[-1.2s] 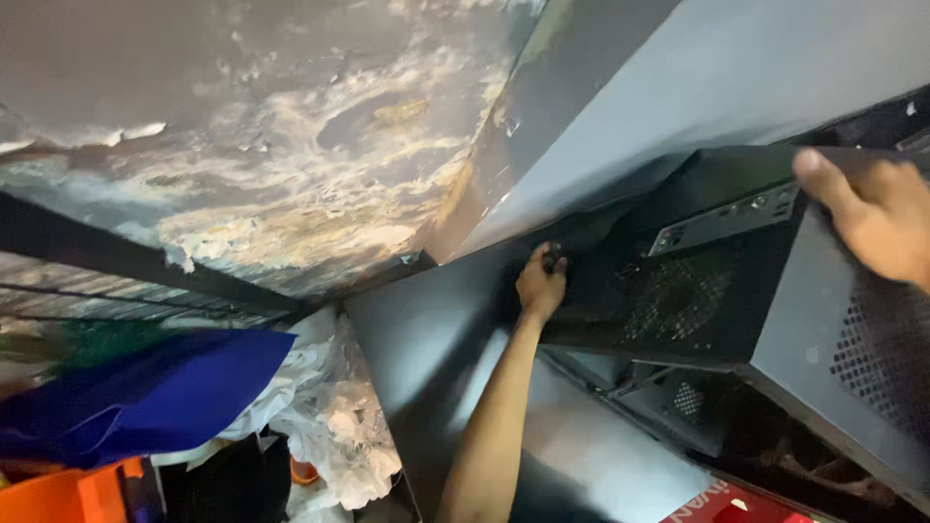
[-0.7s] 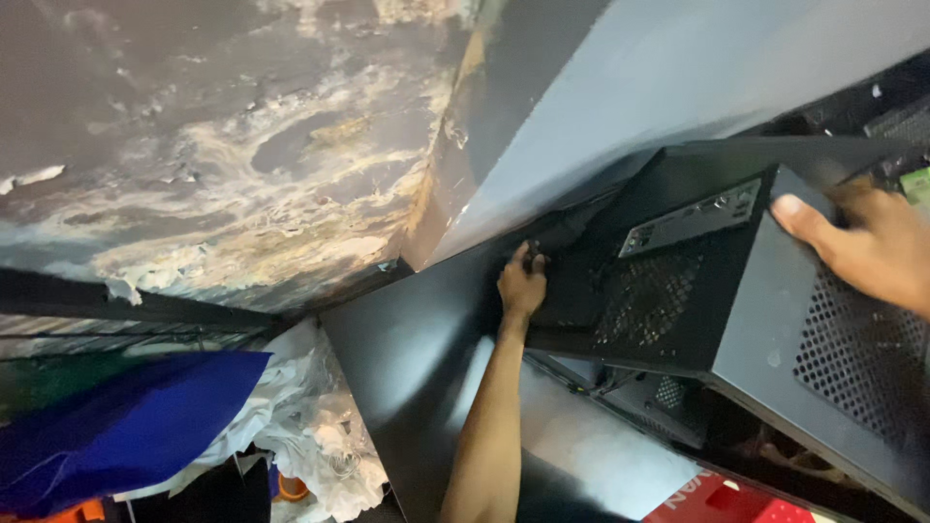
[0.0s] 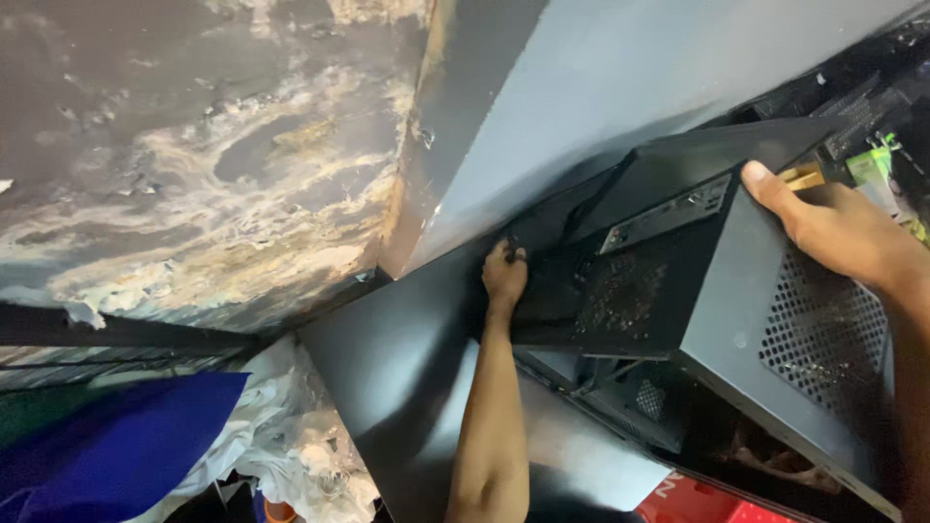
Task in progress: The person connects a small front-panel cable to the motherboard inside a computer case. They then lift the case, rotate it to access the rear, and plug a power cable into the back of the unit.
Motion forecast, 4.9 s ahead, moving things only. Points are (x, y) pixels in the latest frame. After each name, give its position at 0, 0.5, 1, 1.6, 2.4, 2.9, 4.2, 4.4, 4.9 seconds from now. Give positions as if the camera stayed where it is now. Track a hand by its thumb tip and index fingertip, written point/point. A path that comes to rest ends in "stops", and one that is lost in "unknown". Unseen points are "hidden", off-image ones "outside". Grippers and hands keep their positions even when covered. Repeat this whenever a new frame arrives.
black computer case: (709, 323) (706, 312) (698, 314) (702, 310) (677, 319) (677, 315) stops
left hand: (519, 250)/(516, 241) (514, 266)/(511, 256) (520, 263)/(514, 253) (519, 261)/(513, 256) (522, 259)/(512, 251) (520, 269)/(506, 258) stops
right hand: (746, 164)/(765, 226) (763, 149)/(757, 171) (750, 145)/(767, 190) (745, 137)/(765, 210) (720, 138)/(726, 175) (721, 136)/(739, 158) (726, 134)/(741, 147) (730, 137)/(735, 154) (729, 140)/(733, 155)

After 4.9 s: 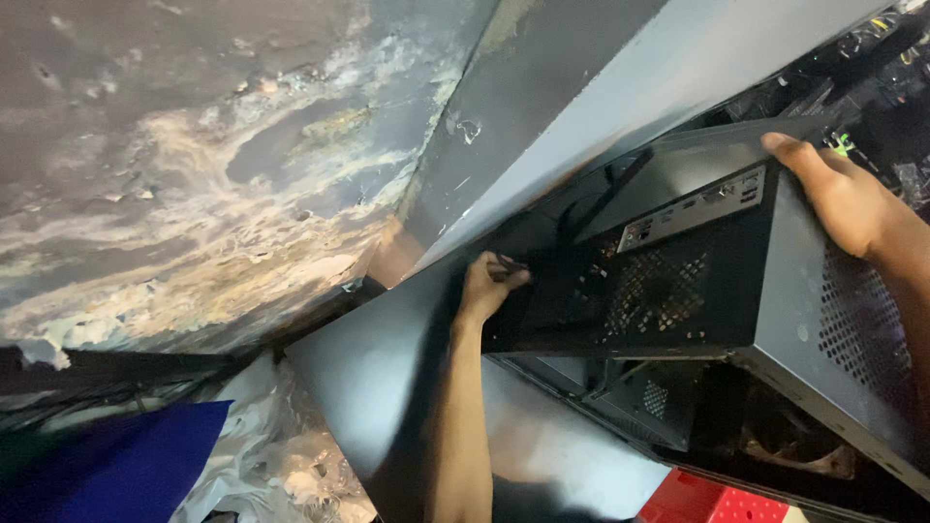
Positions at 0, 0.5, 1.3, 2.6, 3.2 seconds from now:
black computer case: (741, 320) (752, 326) (801, 349) outside outside
left hand: (526, 275)/(510, 267) (523, 266)/(520, 269) (527, 273)/(523, 272) (544, 312)/(529, 294) outside
right hand: (772, 136)/(763, 152) (772, 133)/(773, 158) (814, 128)/(806, 200) (855, 145)/(828, 194) outside

